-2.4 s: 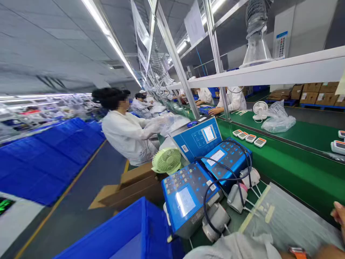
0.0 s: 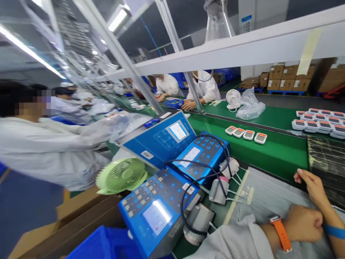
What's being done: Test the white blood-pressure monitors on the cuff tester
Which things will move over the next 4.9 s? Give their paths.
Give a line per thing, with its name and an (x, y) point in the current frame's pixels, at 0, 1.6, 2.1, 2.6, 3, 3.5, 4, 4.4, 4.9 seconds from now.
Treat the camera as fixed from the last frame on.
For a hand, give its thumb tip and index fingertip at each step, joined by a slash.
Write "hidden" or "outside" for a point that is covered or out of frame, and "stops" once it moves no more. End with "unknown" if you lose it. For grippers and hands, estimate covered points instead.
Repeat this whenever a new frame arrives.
white and orange blood-pressure monitor: (231, 130) (231, 130) (251, 134) (264, 140) (286, 192) (285, 225) (280, 217) (254, 187) (254, 186)
white and orange blood-pressure monitor: (239, 132) (239, 132) (260, 137) (274, 141) (303, 206) (319, 249) stops
white and orange blood-pressure monitor: (249, 135) hidden hidden (305, 235) (324, 248) outside stops
white and orange blood-pressure monitor: (260, 138) hidden hidden (337, 247) outside outside outside stops
left hand: (322, 232)/(315, 228) (288, 166)/(288, 167) (270, 142)/(258, 132) (277, 144)/(266, 137) (300, 211)/(281, 183) (284, 221)/(267, 191) (241, 181)/(246, 185) (246, 177)/(246, 177) (249, 179)/(248, 179)

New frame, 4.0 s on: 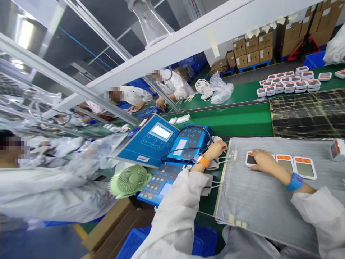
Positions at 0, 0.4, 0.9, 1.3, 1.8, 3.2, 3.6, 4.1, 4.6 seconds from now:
white and orange blood-pressure monitor: (252, 159) (231, 149) stops
white and orange blood-pressure monitor: (269, 159) (269, 159) (269, 159) (269, 159) (269, 159) (269, 159) (267, 161) (234, 162) (233, 163)
left hand: (223, 149)/(227, 151) (226, 145)/(226, 145) (228, 145)/(227, 146) (229, 145)/(229, 146) (228, 150)/(227, 149) (231, 155)/(232, 141) (223, 159)/(225, 158) (229, 158)/(227, 160) (229, 158)/(229, 160)
right hand: (248, 165)/(249, 155) (232, 142)/(229, 147) (232, 143)/(229, 147) (230, 144)/(229, 145) (235, 140)/(229, 147) (264, 150)/(262, 147) (268, 171)/(265, 160) (233, 156)/(229, 160) (232, 157)/(229, 162)

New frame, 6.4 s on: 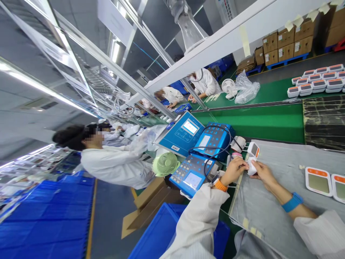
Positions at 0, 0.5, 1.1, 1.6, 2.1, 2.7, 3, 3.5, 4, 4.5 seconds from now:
white and orange blood-pressure monitor: (319, 181) (319, 181) (319, 181) (318, 178) (249, 187) (244, 186) (245, 185) (244, 186) (239, 189) (239, 185)
left hand: (250, 167)/(249, 169) (250, 168)/(250, 168) (247, 172)/(249, 156) (236, 177)/(237, 172) (236, 184)/(236, 187) (240, 180)/(239, 183) (239, 184)/(239, 183) (240, 188)/(240, 190) (242, 198)/(237, 177) (240, 200)/(237, 171)
right hand: (250, 161)/(249, 164) (252, 161)/(249, 162) (271, 178)/(272, 170) (311, 186)/(315, 173) (247, 177)/(245, 183) (242, 177)/(240, 184) (244, 176)/(241, 184) (243, 178)/(240, 185) (236, 185)/(242, 181) (299, 208)/(297, 196)

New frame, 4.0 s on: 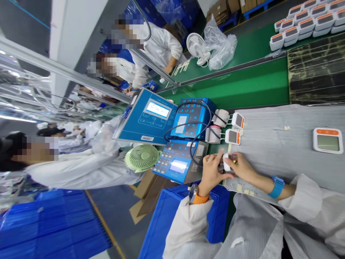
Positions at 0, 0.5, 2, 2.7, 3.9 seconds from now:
left hand: (232, 170)/(225, 153) (230, 172)/(224, 147) outside outside outside
right hand: (224, 160)/(230, 155) (285, 166)/(282, 156) outside outside outside

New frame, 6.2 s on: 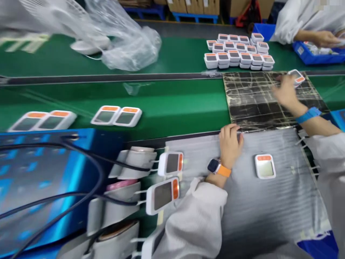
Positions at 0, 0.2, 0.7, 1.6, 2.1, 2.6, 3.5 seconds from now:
white and orange blood-pressure monitor: (265, 166) (265, 166) (270, 165) (283, 147) (285, 147) (288, 147) (291, 146)
left hand: (241, 134)/(240, 128) (241, 135)/(241, 132) (275, 174)/(265, 156) (289, 158)/(276, 139) (292, 158)/(278, 138) (296, 159)/(280, 139) (300, 158)/(293, 138)
right hand: (267, 96)/(270, 92) (259, 152)/(258, 151) (281, 152)/(274, 152) (288, 141)/(286, 142) (287, 141)/(284, 142) (292, 146)/(288, 148) (295, 148)/(289, 149)

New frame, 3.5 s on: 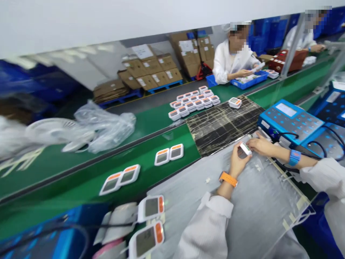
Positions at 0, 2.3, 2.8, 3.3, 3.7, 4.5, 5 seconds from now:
white and orange blood-pressure monitor: (176, 152) (232, 173) (236, 180) (247, 178) (263, 163) (266, 161) (266, 160)
white and orange blood-pressure monitor: (162, 157) (226, 186) (231, 182) (237, 176) (242, 171) stops
left hand: (255, 155)/(245, 143) (178, 123)/(178, 127) (209, 206)/(208, 186) (255, 179)/(251, 163) (264, 172)/(259, 156) stops
right hand: (253, 149)/(251, 152) (225, 190)/(220, 179) (233, 193)/(227, 176) (253, 180)/(248, 165) (274, 158)/(267, 156) (270, 156)/(266, 159) (265, 156)/(265, 160)

